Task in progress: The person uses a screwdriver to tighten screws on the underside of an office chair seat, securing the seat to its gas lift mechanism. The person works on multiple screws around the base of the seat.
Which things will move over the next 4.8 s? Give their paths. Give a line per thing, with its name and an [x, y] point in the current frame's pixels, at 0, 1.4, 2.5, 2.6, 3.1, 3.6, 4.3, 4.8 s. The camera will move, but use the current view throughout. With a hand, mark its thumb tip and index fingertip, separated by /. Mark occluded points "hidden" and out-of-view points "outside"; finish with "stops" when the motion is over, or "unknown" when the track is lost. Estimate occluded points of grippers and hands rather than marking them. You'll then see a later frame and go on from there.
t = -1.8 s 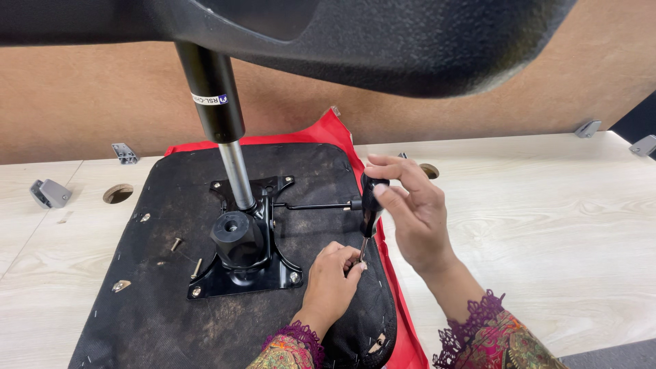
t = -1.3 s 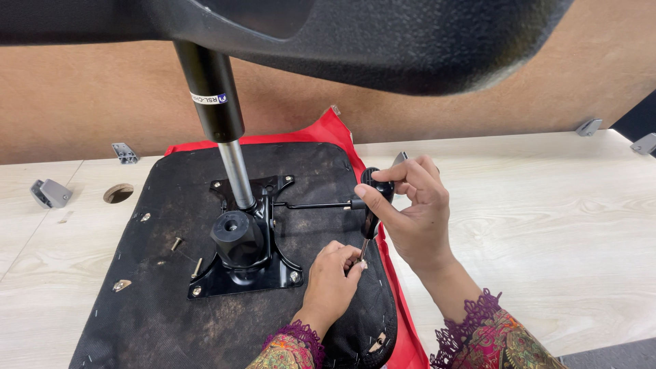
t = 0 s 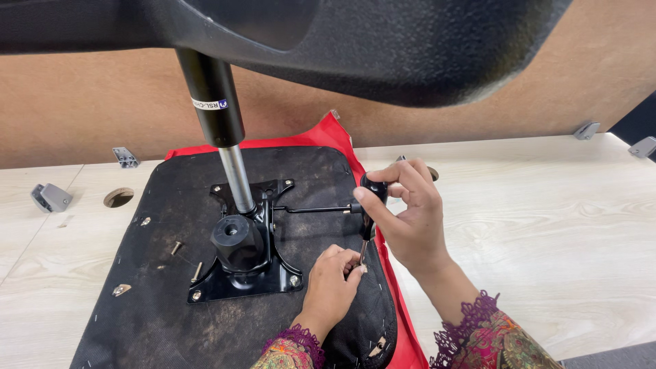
right hand: [361, 190]/[368, 183] [375, 190]/[362, 167] [368, 197]/[364, 181] [369, 192]/[360, 175] [362, 200]/[364, 185] [353, 198]/[374, 186] [359, 192]/[373, 186] [355, 198]/[364, 188]

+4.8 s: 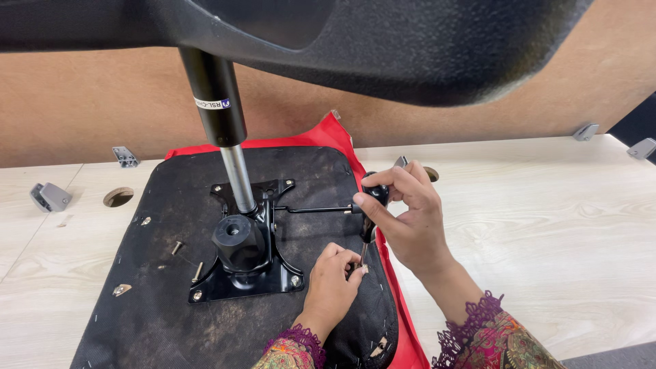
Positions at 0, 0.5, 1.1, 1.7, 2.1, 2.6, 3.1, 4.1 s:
right hand: [357, 199]/[366, 188] [372, 189]/[366, 179] [379, 191]/[366, 174] [380, 188]/[371, 178] [365, 195]/[376, 184] [365, 196]/[369, 186] [382, 195]/[370, 182] [366, 198]/[368, 182]

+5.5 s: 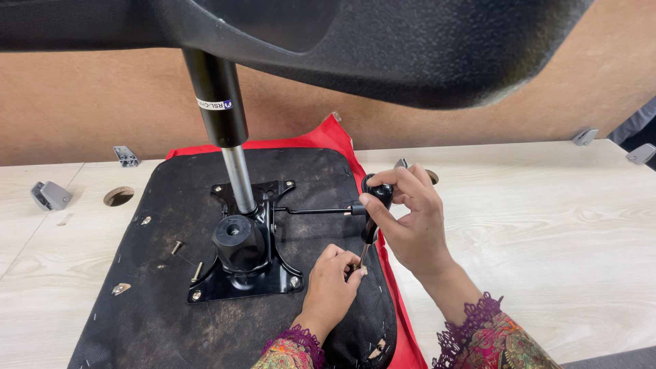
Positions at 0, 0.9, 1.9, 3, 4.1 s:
right hand: [364, 197]/[370, 187] [356, 207]/[369, 186] [365, 202]/[386, 185] [354, 203]/[373, 187] [381, 207]/[400, 170]

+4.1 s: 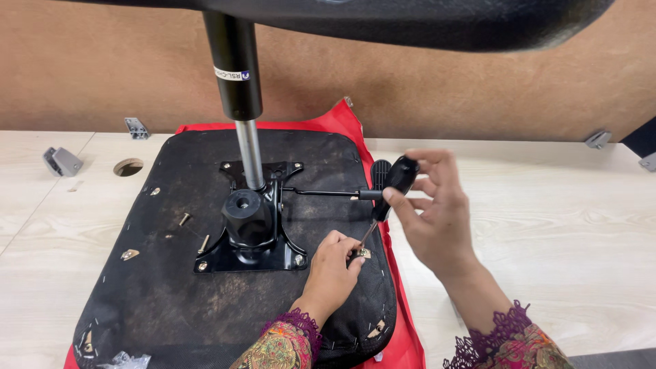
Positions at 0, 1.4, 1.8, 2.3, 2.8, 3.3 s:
black-handled screwdriver: [385, 203] [317, 244] [319, 249] [327, 247] [337, 243] [309, 191]
metal screw: [204, 243] [204, 243] [205, 251] [174, 243] [127, 263] [112, 334]
metal screw: [358, 252] hidden hidden hidden hidden [309, 275]
left hand: [361, 258]/[360, 250] [179, 266]/[181, 262] [192, 254]/[213, 248] [171, 247]/[172, 243] [125, 273]/[132, 260] [115, 337]/[119, 331]
right hand: [387, 192]/[408, 156] [321, 272]/[337, 259] [322, 273]/[335, 259] [330, 268]/[342, 254] [342, 260]/[358, 246] [314, 172]/[351, 149]

